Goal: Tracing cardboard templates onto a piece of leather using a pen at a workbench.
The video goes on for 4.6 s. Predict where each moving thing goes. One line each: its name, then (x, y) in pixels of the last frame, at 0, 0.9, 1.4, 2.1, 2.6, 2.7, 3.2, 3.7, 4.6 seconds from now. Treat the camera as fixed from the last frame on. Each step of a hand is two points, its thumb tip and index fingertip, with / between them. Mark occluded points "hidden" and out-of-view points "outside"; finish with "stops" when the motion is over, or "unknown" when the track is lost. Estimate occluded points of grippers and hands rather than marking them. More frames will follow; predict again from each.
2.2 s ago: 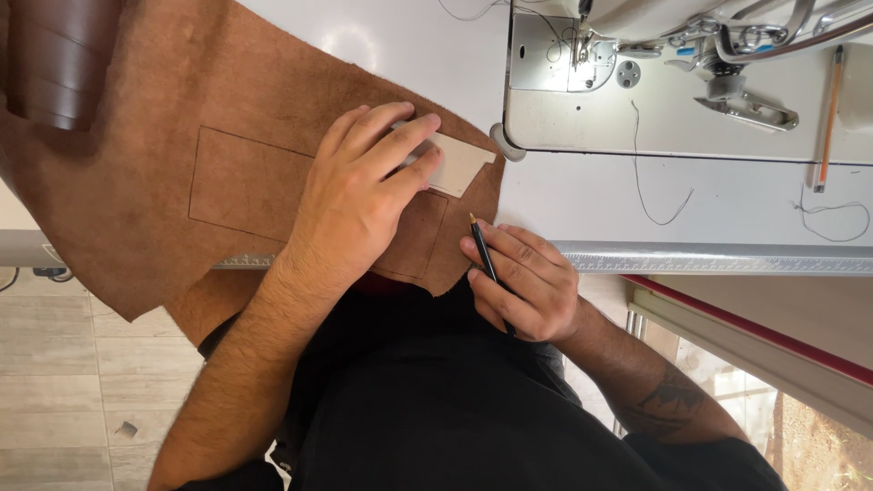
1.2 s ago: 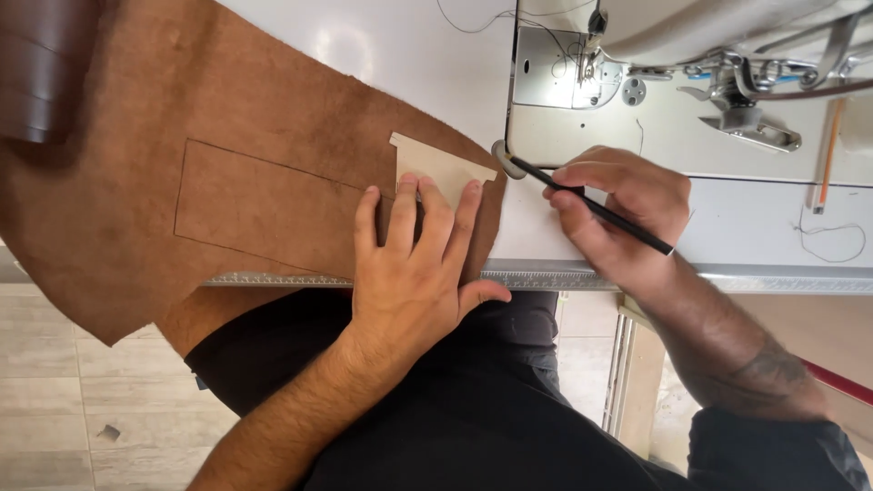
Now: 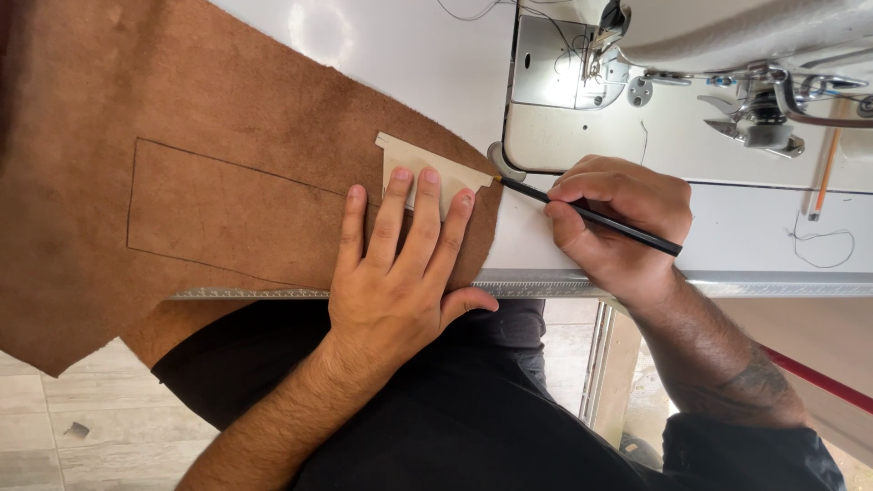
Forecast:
black pen: (588, 214) (523, 186) (499, 173) (465, 158) (467, 106) (475, 110) (467, 110) (459, 111) (456, 116)
right hand: (549, 201)/(558, 197) (475, 176)/(485, 173) (448, 164)/(459, 163) (419, 146)/(428, 155) (408, 104)/(418, 105) (416, 101)/(427, 123) (416, 103)/(424, 126) (411, 105)/(419, 132) (407, 110)/(418, 139)

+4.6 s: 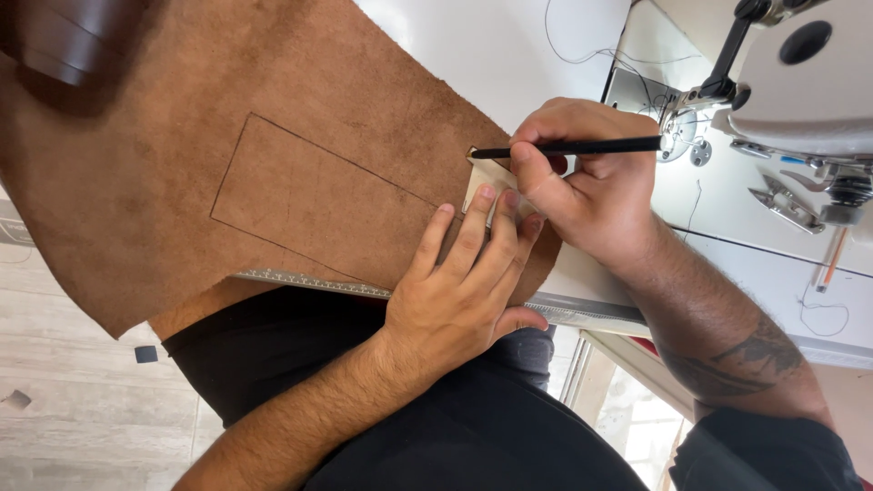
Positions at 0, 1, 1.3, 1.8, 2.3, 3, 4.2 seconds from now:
black pen: (565, 147) (564, 158) (564, 161) (555, 141) (544, 164) (538, 178) (552, 276)
left hand: (556, 323)/(534, 210) (556, 322)/(533, 211) (552, 321)/(530, 210) (559, 329)/(514, 217) (552, 335)/(522, 220) (554, 334)/(528, 223) (486, 200)/(507, 183)
right hand: (519, 134)/(521, 161) (512, 142)/(516, 164) (511, 147)/(518, 167) (506, 133)/(513, 157) (489, 164)/(499, 177) (487, 181)/(495, 189) (512, 258)/(518, 257)

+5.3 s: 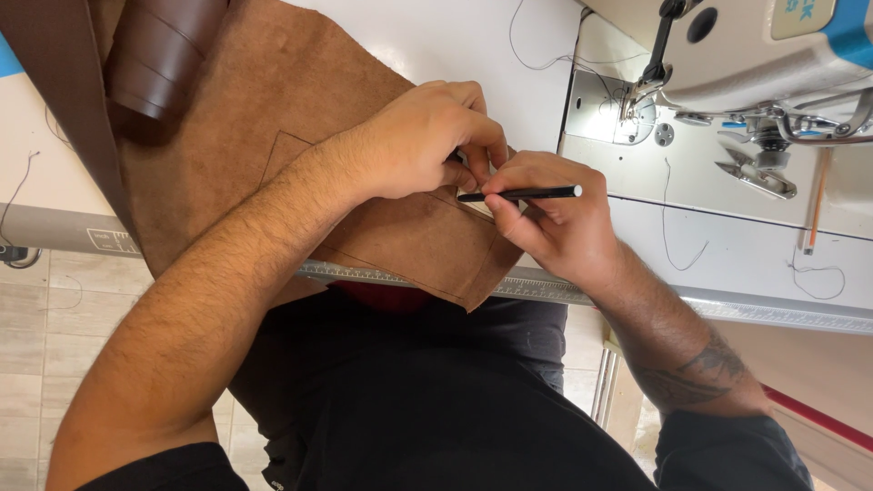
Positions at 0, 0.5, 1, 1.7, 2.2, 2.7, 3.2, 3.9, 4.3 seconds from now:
black pen: (520, 194) (529, 200) (551, 213) (528, 225) (524, 222) (568, 231) (580, 241) (601, 195) (590, 205)
left hand: (473, 184)/(497, 173) (470, 179)/(496, 170) (473, 184)/(498, 165) (473, 181)/(493, 175) (471, 181)/(494, 176) (489, 186)/(492, 187) (485, 204)/(471, 221) (490, 202)/(480, 223) (491, 204)/(479, 225)
right hand: (487, 193)/(486, 194) (496, 198)/(498, 197) (517, 211)/(521, 211) (502, 227)/(499, 217) (498, 222)/(496, 214) (535, 227)/(537, 227) (548, 236)/(550, 239) (561, 199)/(563, 202) (550, 209)/(552, 206)

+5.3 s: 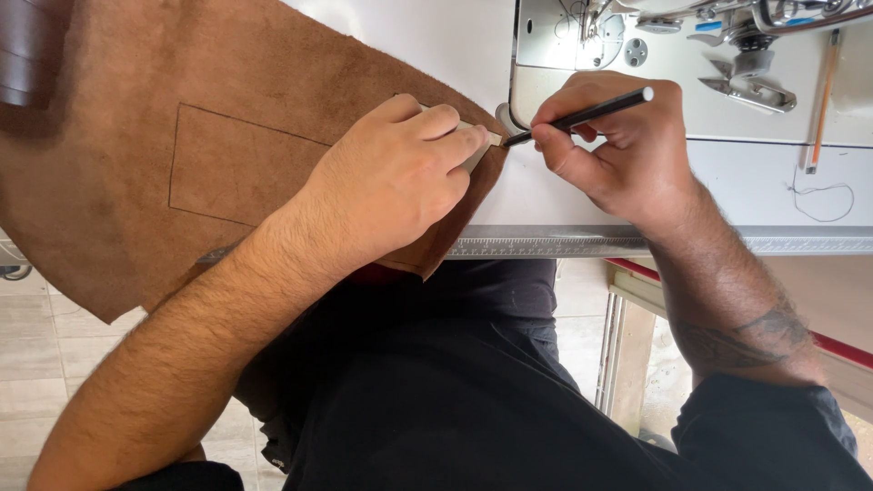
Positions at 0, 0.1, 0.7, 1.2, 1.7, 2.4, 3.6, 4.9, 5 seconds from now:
black pen: (577, 117) (573, 119) (567, 104) (566, 104) (566, 112) (566, 101) (567, 120) (626, 176) (613, 216)
left hand: (448, 165)/(458, 163) (446, 166)/(456, 163) (449, 166)/(451, 173) (456, 187)/(456, 179) (468, 190)/(479, 163) (466, 187)/(476, 165) (462, 188)/(473, 164) (467, 151)/(473, 143) (460, 152)/(485, 124)
right hand: (532, 121)/(540, 130) (528, 123)/(535, 130) (524, 114)/(529, 123) (525, 114)/(530, 120) (520, 125)/(523, 126) (520, 113)/(523, 123) (513, 124)/(521, 131) (593, 160)/(575, 139) (597, 211)/(573, 191)

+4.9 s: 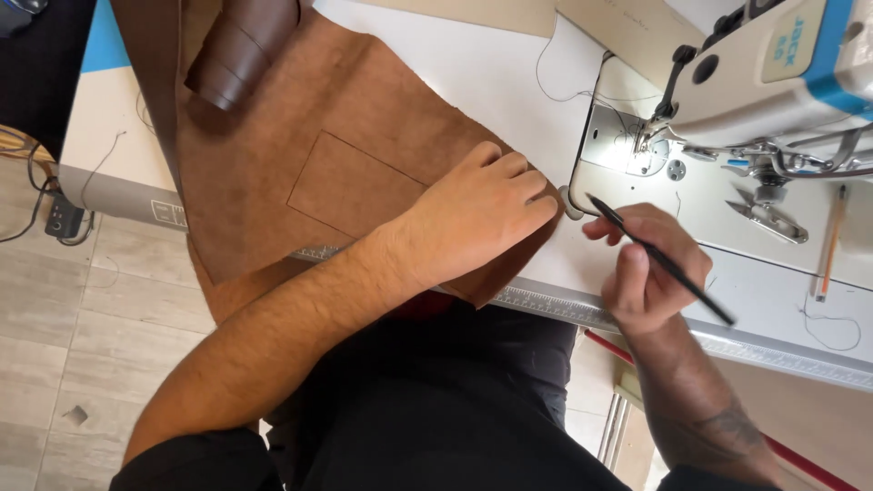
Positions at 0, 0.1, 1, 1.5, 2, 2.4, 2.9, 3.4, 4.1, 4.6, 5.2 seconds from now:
cream cardboard template: hidden hidden (426, 175) (479, 178) (482, 179) (479, 181) (464, 168) stops
black pen: (660, 259) (647, 287) (615, 322) (634, 308) (632, 300) (630, 303) (667, 298) (595, 174) (596, 173) (595, 172) (513, 143)
brown leather hide: (330, 153) (330, 153) (346, 177) (368, 169) (363, 180) stops
left hand: (530, 217)/(535, 212) (523, 217)/(547, 200) (428, 188)/(434, 158) (473, 185)/(492, 164) (488, 196)/(482, 173) (479, 193)/(468, 181) (511, 260)/(493, 186) (523, 276)/(495, 183) stops
right hand: (636, 241)/(623, 224) (635, 281)/(616, 262) (582, 311)/(589, 320) (597, 289)/(610, 301) (596, 281)/(610, 294) (592, 283)/(608, 297) (645, 290)/(620, 263) (550, 165)/(552, 160) (553, 163)/(556, 164) (554, 163)/(556, 164) (467, 142)/(469, 141)

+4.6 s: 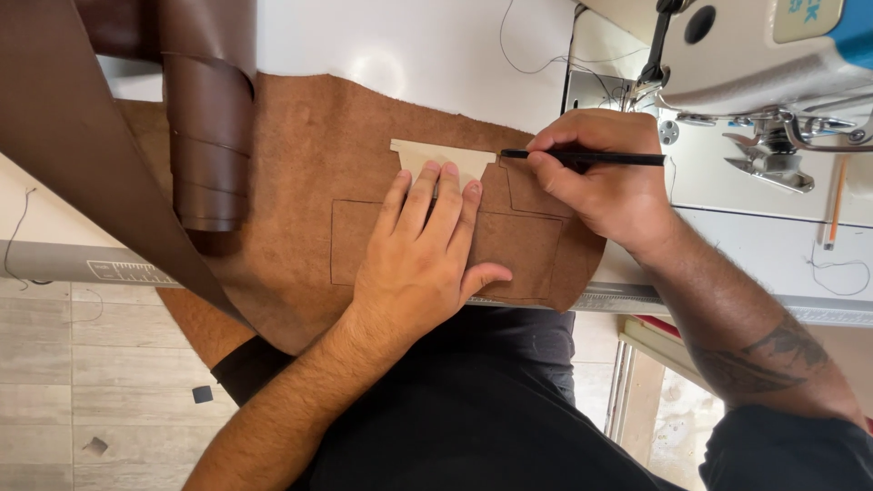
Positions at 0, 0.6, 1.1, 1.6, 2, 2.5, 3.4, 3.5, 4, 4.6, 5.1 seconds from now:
black pen: (581, 157) (484, 142) (471, 139) (469, 125) (442, 84) (438, 92) (437, 104) (435, 108) (438, 113) (437, 121) (436, 134)
left hand: (520, 273)/(471, 182) (515, 274)/(467, 182) (513, 269)/(466, 183) (511, 271)/(464, 184) (519, 265)/(458, 177) (521, 263)/(457, 181) (521, 264)/(459, 189) (520, 264)/(460, 193) (520, 265)/(462, 197) (510, 249)/(467, 196) (511, 252)/(468, 203)
right hand: (534, 152)/(537, 152) (431, 147)/(433, 145) (420, 142)/(424, 145) (412, 125)/(415, 130) (404, 112)/(406, 120) (400, 116)/(402, 124) (398, 125)/(399, 134) (397, 131)/(399, 141) (400, 135)/(402, 141) (401, 154)/(405, 163) (403, 164)/(407, 176)

